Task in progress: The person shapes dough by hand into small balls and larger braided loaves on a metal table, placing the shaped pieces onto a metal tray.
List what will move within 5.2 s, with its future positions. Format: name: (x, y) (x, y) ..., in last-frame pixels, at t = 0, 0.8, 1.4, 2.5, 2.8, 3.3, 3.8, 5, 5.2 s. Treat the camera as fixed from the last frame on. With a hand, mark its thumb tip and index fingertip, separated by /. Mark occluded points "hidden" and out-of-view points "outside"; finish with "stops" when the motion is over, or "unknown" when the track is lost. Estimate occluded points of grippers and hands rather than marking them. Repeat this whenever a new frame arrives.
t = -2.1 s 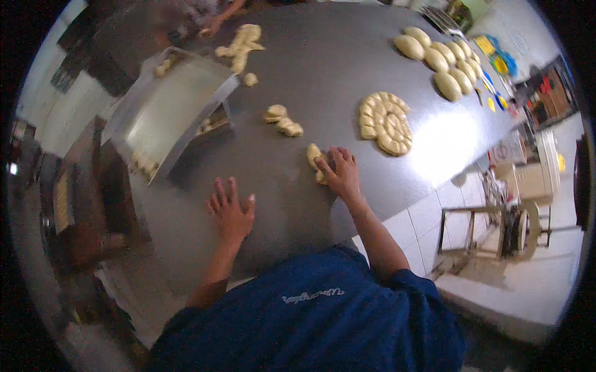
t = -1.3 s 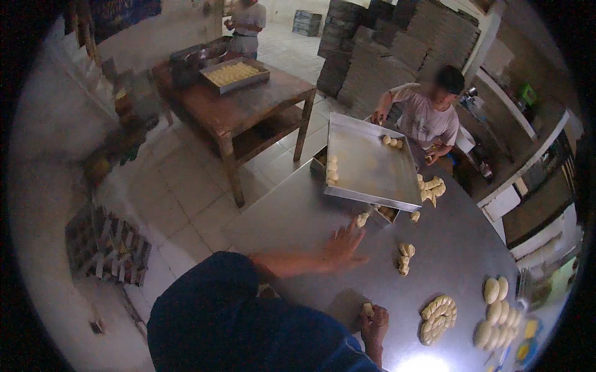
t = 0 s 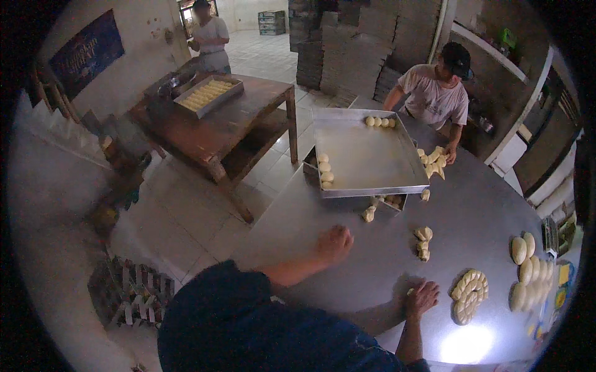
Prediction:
small dough piece: (411, 293) hidden hidden (340, 260) (355, 179) (338, 185) stops
small dough ball: hidden hidden hidden (325, 242) (348, 172) (338, 178) stops
cut dough chunk: (423, 251) (423, 251) (423, 251) (423, 251) (423, 251) (423, 251) (370, 285) (399, 307) (403, 303)
left hand: (340, 247)/(340, 242) (317, 257)/(317, 252) (331, 229)/(325, 228) (294, 211)/(274, 193) (301, 217)/(279, 197) (300, 218)/(281, 197) (329, 256)/(322, 249) (298, 243)/(297, 239) (312, 246)/(308, 243)
right hand: (412, 296)/(423, 295) (409, 304)/(412, 308) (421, 284)/(426, 283) (344, 260)/(351, 255) (340, 180)/(350, 180) (426, 247)/(432, 251) (365, 289)/(372, 284) (390, 301)/(401, 298) (394, 288)/(409, 282)

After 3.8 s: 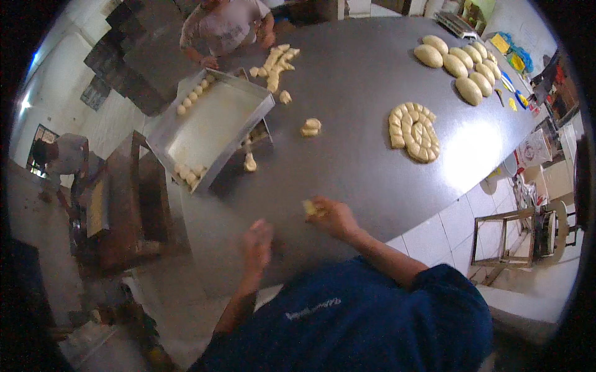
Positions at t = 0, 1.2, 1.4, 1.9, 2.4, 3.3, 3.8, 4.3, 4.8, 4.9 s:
cut dough chunk: (312, 210) (359, 200) (359, 193) (359, 176) (301, 166) (182, 149) (190, 165) stops
cut dough chunk: (311, 126) (311, 126) (311, 126) (311, 126) (311, 126) (311, 126) (311, 126) (314, 173) (287, 210) (290, 216)
left hand: (256, 226)/(250, 224) (232, 239)/(229, 237) (243, 229)/(240, 230) (227, 233)/(224, 234) (225, 217)/(220, 214) (212, 206)/(190, 206) (213, 207)/(191, 206) (220, 219)/(210, 214) (269, 188)/(292, 197) (266, 192)/(282, 206)
right hand: (310, 219)/(314, 207) (346, 202)/(353, 190) (337, 190)/(345, 172) (349, 177)/(353, 172) (357, 158)/(360, 155) (190, 155)/(198, 146) (311, 102)/(318, 99) (313, 153)/(311, 166) (283, 197)/(288, 197) (307, 192)/(312, 197)

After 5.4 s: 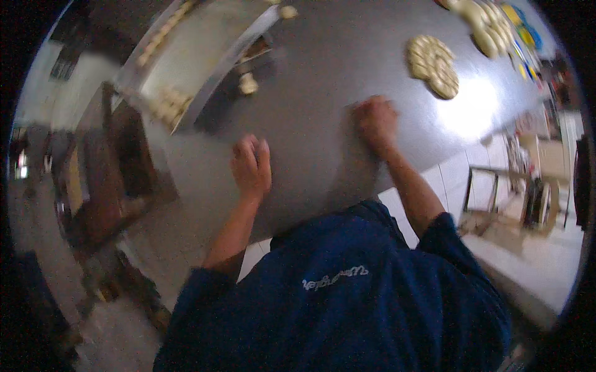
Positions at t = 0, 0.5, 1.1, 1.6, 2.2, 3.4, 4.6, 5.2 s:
left hand: (269, 168)/(259, 159) (240, 185)/(235, 184) (235, 170)/(231, 173) (225, 177)/(220, 178) (203, 161)/(188, 154) (201, 155)/(176, 154) (262, 136)/(266, 145) (251, 196)/(245, 188)
right hand: (363, 124)/(372, 121) (370, 130)/(376, 124) (361, 103)/(369, 98) (366, 113)/(371, 108) (372, 125)/(373, 120) (177, 96)/(169, 73) (336, 126)/(337, 119) (359, 150)/(366, 142)

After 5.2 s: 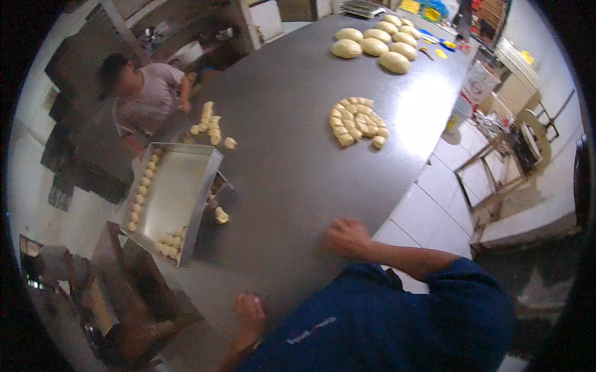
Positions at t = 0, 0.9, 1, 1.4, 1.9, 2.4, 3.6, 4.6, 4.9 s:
knobbly dough piece: (222, 216) (222, 216) (222, 216) (222, 216) (222, 216) (222, 216) (335, 175) hidden hidden
left hand: (253, 292)/(246, 287) (221, 266)/(218, 268) (232, 275)/(230, 274) (230, 278)/(227, 278) (228, 267)/(220, 263) (198, 272)/(182, 272) (215, 299)/(199, 296) (260, 295)/(253, 291) (251, 285)/(247, 285)
right hand: (327, 227)/(330, 217) (306, 181)/(308, 169) (313, 191)/(316, 182) (327, 190)/(330, 184) (332, 167)/(336, 165) (229, 288)/(228, 277) (329, 170)/(335, 164) (325, 240)/(325, 230) (314, 216)/(317, 204)

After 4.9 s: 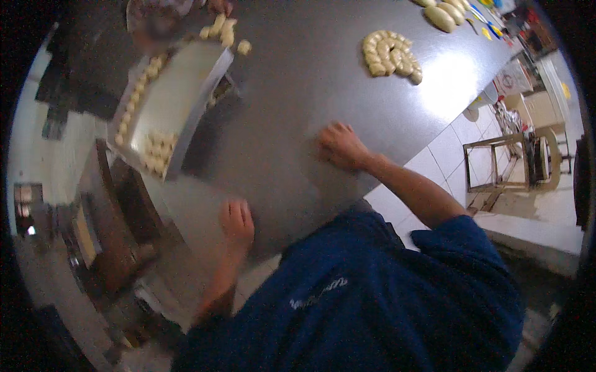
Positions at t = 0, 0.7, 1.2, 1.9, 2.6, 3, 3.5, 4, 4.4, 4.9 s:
left hand: (240, 211)/(236, 210) (226, 202)/(224, 203) (209, 204)/(207, 207) (179, 187)/(165, 193) (186, 184)/(166, 193) (200, 208)/(177, 204) (253, 237)/(228, 226) (255, 238)/(236, 225) (257, 232)/(242, 219) (262, 181)/(253, 164)
right hand: (323, 141)/(328, 129) (324, 123)/(326, 117) (343, 106)/(344, 100) (259, 171)/(255, 157) (187, 116)/(191, 98) (353, 132)/(349, 126) (421, 247)/(420, 244) (416, 255)/(412, 264) (403, 271)/(399, 275) (409, 109)/(406, 110)

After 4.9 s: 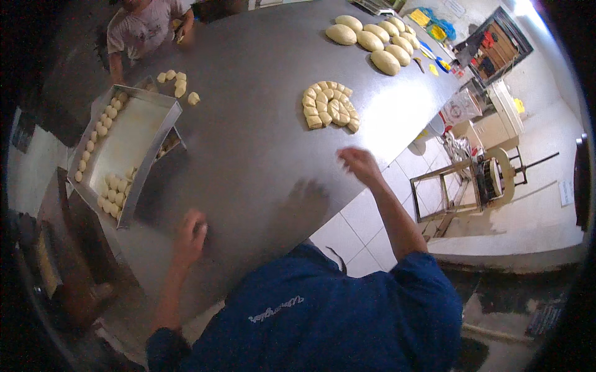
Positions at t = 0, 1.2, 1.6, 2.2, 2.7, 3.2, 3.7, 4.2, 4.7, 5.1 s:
small dough piece: (353, 126) (288, 182) hidden hidden hidden hidden (305, 176) (162, 206) (149, 158) hidden
small dough ball: hidden hidden hidden hidden hidden hidden (177, 244) (153, 216) (141, 155) hidden
left hand: (207, 232)/(199, 215) (189, 249)/(186, 248) (202, 260)/(196, 258) (184, 232)/(181, 232) (182, 248)/(178, 248) (179, 222)/(176, 225) (156, 232)/(146, 227) (142, 227)/(123, 232) (145, 223)/(126, 229) (178, 258)/(156, 252)
right hand: (344, 160)/(342, 160) (292, 183)/(297, 174) (287, 207)/(295, 198) (284, 162)/(290, 159) (291, 170)/(297, 165) (290, 151)/(296, 149) (301, 171)/(304, 170) (153, 220)/(155, 207) (157, 135)/(160, 126) (340, 146)/(344, 145)

